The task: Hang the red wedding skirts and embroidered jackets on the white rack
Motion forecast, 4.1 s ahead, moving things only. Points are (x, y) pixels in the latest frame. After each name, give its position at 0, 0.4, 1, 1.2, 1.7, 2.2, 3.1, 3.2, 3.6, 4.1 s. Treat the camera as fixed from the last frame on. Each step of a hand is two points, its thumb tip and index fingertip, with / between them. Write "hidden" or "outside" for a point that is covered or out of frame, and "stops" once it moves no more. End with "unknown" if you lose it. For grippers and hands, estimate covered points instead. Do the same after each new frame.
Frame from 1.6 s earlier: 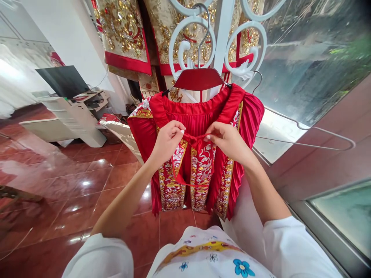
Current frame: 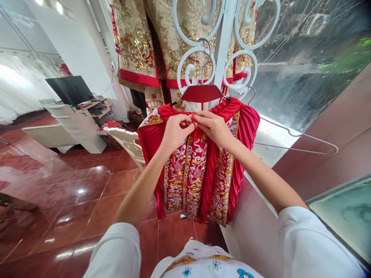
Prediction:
red pleated embroidered skirt: (196, 162) (196, 163) (197, 163) (197, 163) (195, 162) (194, 164) (192, 165) (189, 164) (183, 166) (189, 167)
left hand: (194, 125)/(194, 126) (181, 129)/(181, 129) (177, 122)/(178, 118) (170, 116)/(176, 110) (160, 98)/(159, 99) (163, 106)/(156, 118) (150, 99)/(144, 108) (150, 100)/(144, 109) (151, 100)/(151, 109) (153, 109)/(156, 112)
right hand: (197, 123)/(189, 122) (213, 126)/(211, 127) (224, 120)/(222, 119) (234, 111)/(234, 98) (239, 98)/(239, 110) (244, 121)/(241, 125) (251, 110)/(256, 119) (243, 116)/(248, 125) (231, 113)/(230, 117) (237, 96)/(234, 110)

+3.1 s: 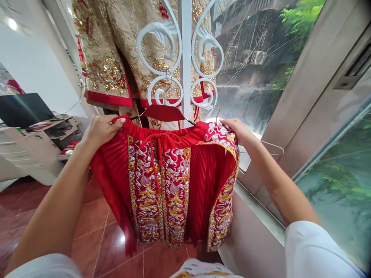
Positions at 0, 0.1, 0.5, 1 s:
red pleated embroidered skirt: (171, 181) (168, 181) (161, 184) (168, 184)
left hand: (122, 120)/(116, 130) (122, 121)/(116, 130) (123, 121)/(123, 130) (125, 131)/(130, 132)
right hand: (217, 124)/(222, 132) (212, 130)/(217, 137) (201, 128)/(201, 131) (205, 114)/(204, 125)

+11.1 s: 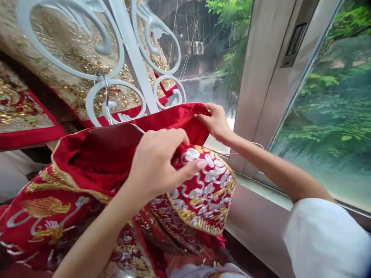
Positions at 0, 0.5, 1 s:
red and gold embroidered jacket: (145, 181) (181, 181) (189, 191)
left hand: (200, 156)/(185, 148) (196, 127)/(191, 122) (203, 131)/(193, 115)
right hand: (193, 115)/(194, 115) (201, 125)/(199, 113) (240, 156)/(237, 160)

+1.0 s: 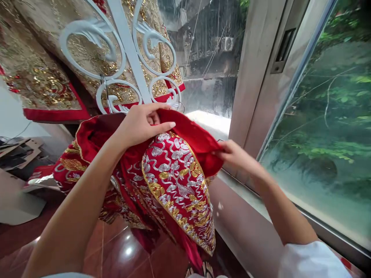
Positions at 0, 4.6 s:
red and gold embroidered jacket: (154, 170) (135, 187)
left hand: (172, 125)/(170, 111) (87, 147)/(92, 142)
right hand: (212, 153)/(208, 156) (200, 189)/(203, 188)

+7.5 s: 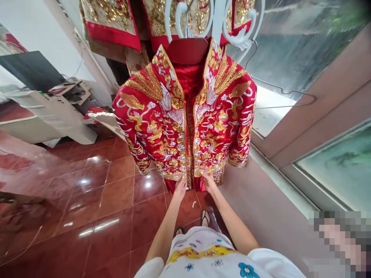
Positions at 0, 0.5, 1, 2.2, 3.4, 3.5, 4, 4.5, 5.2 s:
red and gold embroidered jacket: (188, 124) (188, 124) (186, 123) (188, 124) (187, 123) (187, 129) (189, 135) stops
left hand: (184, 176)/(184, 175) (193, 191)/(192, 192) (197, 194)/(195, 198) (198, 196)/(197, 194) (196, 191)/(193, 188) (196, 190)/(193, 186) (193, 183)/(189, 181) (174, 175)/(168, 174) (130, 100)/(122, 95)
right hand: (202, 173)/(205, 172) (205, 188)/(206, 185) (201, 196)/(204, 189) (200, 195)/(203, 193) (192, 184)/(191, 188) (191, 180)/(189, 183) (189, 129)/(190, 132) (241, 69)/(238, 68) (257, 79)/(241, 93)

